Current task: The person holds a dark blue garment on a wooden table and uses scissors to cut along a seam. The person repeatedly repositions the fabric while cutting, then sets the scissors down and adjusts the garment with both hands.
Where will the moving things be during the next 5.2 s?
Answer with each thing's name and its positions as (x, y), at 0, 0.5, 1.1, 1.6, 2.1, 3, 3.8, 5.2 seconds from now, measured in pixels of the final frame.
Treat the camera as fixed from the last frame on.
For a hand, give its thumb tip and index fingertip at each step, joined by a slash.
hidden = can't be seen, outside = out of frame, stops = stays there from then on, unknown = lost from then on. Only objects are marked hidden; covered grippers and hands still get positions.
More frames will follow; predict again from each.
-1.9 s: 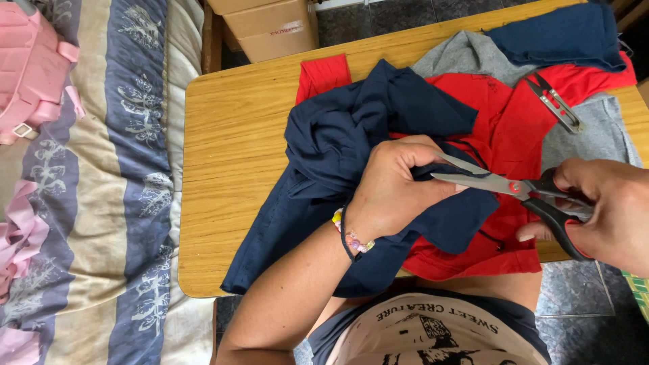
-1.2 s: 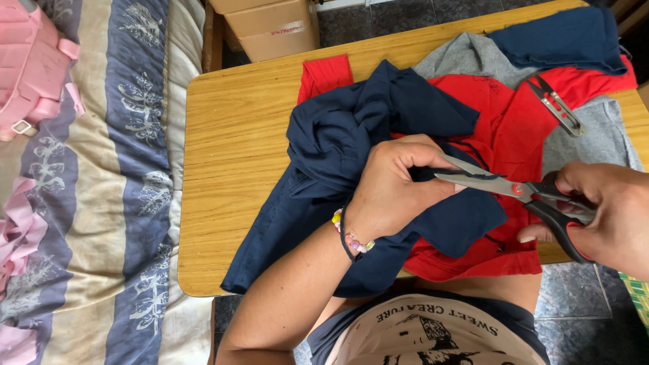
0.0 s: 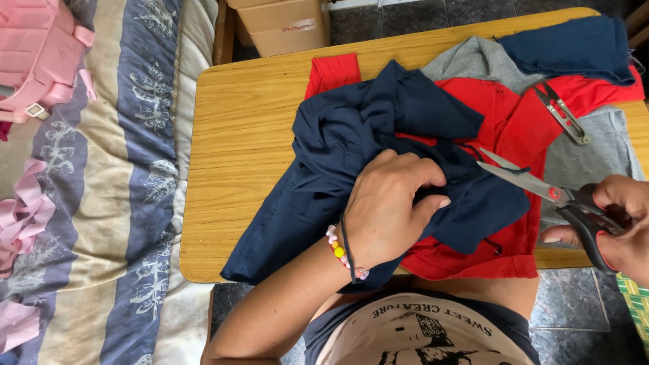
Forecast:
scissors with black and red handles: (554, 194) (555, 195) (543, 196) (535, 199) (529, 199) (517, 195) (511, 195) (508, 195)
left hand: (444, 200)/(439, 189) (434, 189)/(439, 170) (441, 159)/(436, 160) (453, 164)/(460, 153) (463, 178)/(464, 167) (461, 182)/(467, 170) (461, 188)/(463, 174) (459, 193)/(458, 177)
right hand: (547, 239)/(595, 224) (551, 241)/(596, 220) (541, 242)/(591, 227) (533, 243)/(566, 228) (528, 246)/(567, 228) (523, 250)/(556, 217) (522, 249)/(555, 209) (518, 245)/(562, 214)

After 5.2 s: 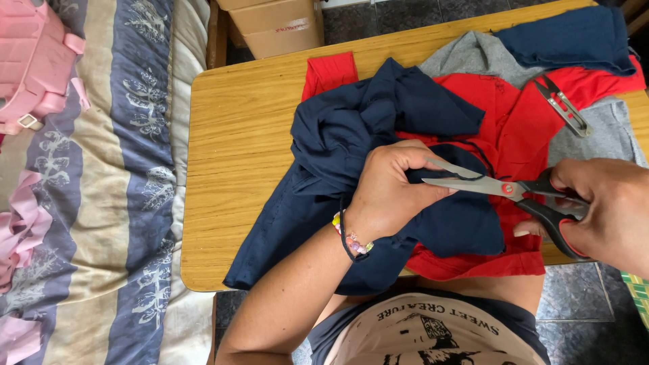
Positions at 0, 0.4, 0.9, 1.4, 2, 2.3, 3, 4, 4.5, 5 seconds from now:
scissors with black and red handles: (508, 189) (525, 186) (546, 187) (549, 187) (544, 183) (538, 184) (547, 191) (541, 196) (540, 195) (534, 197)
large dark blue garment: (353, 160) (351, 162) (355, 163) (359, 162) (368, 176) (361, 166) (363, 164) stops
left hand: (459, 190)/(457, 174) (442, 185)/(432, 176) (423, 200)/(411, 178) (409, 194)/(411, 187) (395, 129)/(403, 123) (429, 160)/(419, 157) (431, 177)/(397, 183) (456, 167)/(419, 173) (458, 158)/(454, 169) (464, 186)/(465, 173)
right hand: (520, 240)/(564, 206) (530, 233)/(578, 209) (546, 234)/(598, 212) (547, 233)/(583, 215) (540, 231)/(601, 211) (540, 225)/(587, 213) (546, 229)/(595, 216) (578, 226)/(601, 223) (539, 229)/(595, 221) (532, 235)/(583, 224)

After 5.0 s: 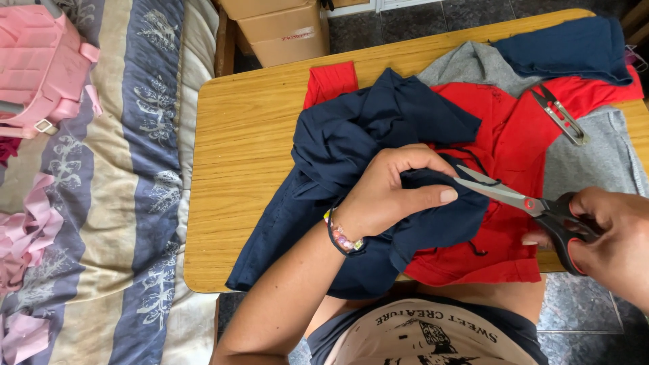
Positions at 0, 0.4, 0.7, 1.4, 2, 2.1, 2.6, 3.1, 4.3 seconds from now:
scissors with black and red handles: (528, 204) (521, 205) (517, 205) (514, 206) (509, 204) (512, 204) (513, 206) (513, 203) (507, 201)
left hand: (455, 193)/(456, 180) (464, 200)/(456, 183) (454, 180)/(452, 175) (455, 188)/(454, 176) (457, 198)/(456, 184) (458, 194)/(456, 189) (454, 200)/(453, 187) stops
right hand: (527, 241)/(576, 232) (528, 239)/(575, 231) (518, 248)/(558, 227) (516, 251)/(556, 230) (516, 253)/(560, 224) (517, 250)/(566, 232) (519, 254)/(554, 225) (522, 249)/(554, 225) (516, 249)/(551, 217)

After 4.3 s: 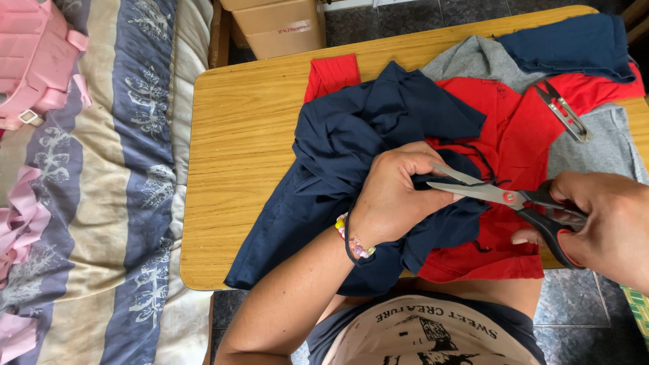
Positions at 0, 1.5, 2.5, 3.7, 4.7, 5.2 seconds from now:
scissors with black and red handles: (510, 198) (534, 201) (519, 202) (516, 202) stops
left hand: (464, 196)/(462, 182) (439, 176)/(412, 173) (458, 190)/(459, 176) (457, 189)/(462, 181) (452, 194)/(454, 184) (456, 197)/(458, 183)
right hand: (519, 246)/(554, 215) (539, 239)/(583, 226) (521, 242)/(573, 227) (523, 251)/(560, 228) (522, 248)/(565, 227) (524, 245)/(580, 223)

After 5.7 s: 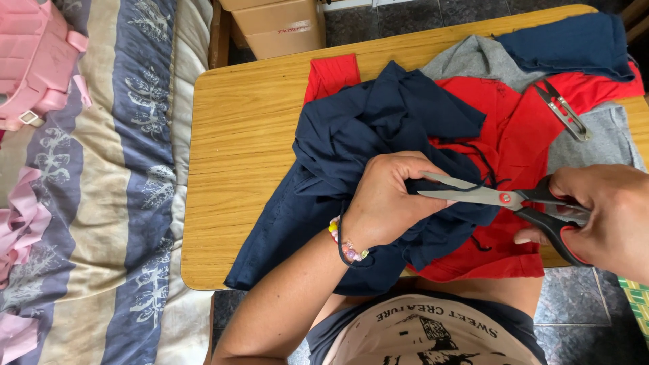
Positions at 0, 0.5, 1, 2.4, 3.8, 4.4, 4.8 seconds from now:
scissors with black and red handles: (505, 199) (531, 199) (538, 197) (533, 205) (526, 210) (518, 208) (518, 213)
left hand: (453, 200)/(457, 188) (407, 189)/(402, 179) (389, 204)/(400, 199) (432, 209)/(393, 214) (451, 203)/(450, 201) (450, 203)/(452, 194) (448, 201)/(448, 198)
right hand: (519, 247)/(562, 214) (537, 242)/(580, 225) (547, 241)/(585, 224) (540, 242)/(584, 229) (531, 251)/(562, 223) (529, 256)/(568, 226) (529, 264)/(566, 227)

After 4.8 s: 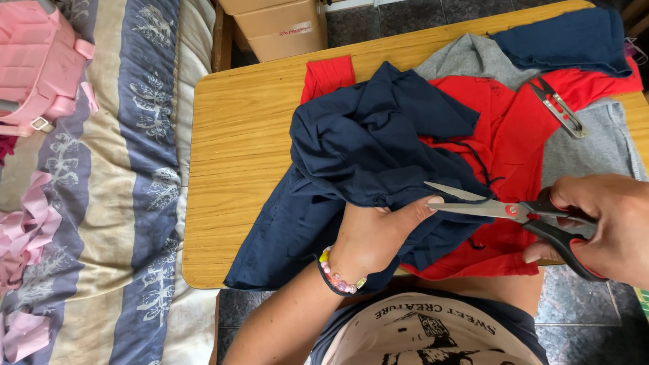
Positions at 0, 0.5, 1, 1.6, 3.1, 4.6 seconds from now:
scissors with black and red handles: (512, 211) (512, 211) (503, 208) (499, 207) (491, 206) (489, 201)
left hand: (436, 200)/(435, 197) (444, 205)/(442, 200) (445, 205)/(448, 198) (443, 206)/(445, 194) (438, 207)/(444, 197) (422, 206)/(402, 224)
right hand: (523, 262)/(560, 224) (528, 245)/(556, 235) (516, 255)/(559, 220) (513, 257)/(548, 213) (504, 243)/(547, 219) (504, 233)/(548, 216)

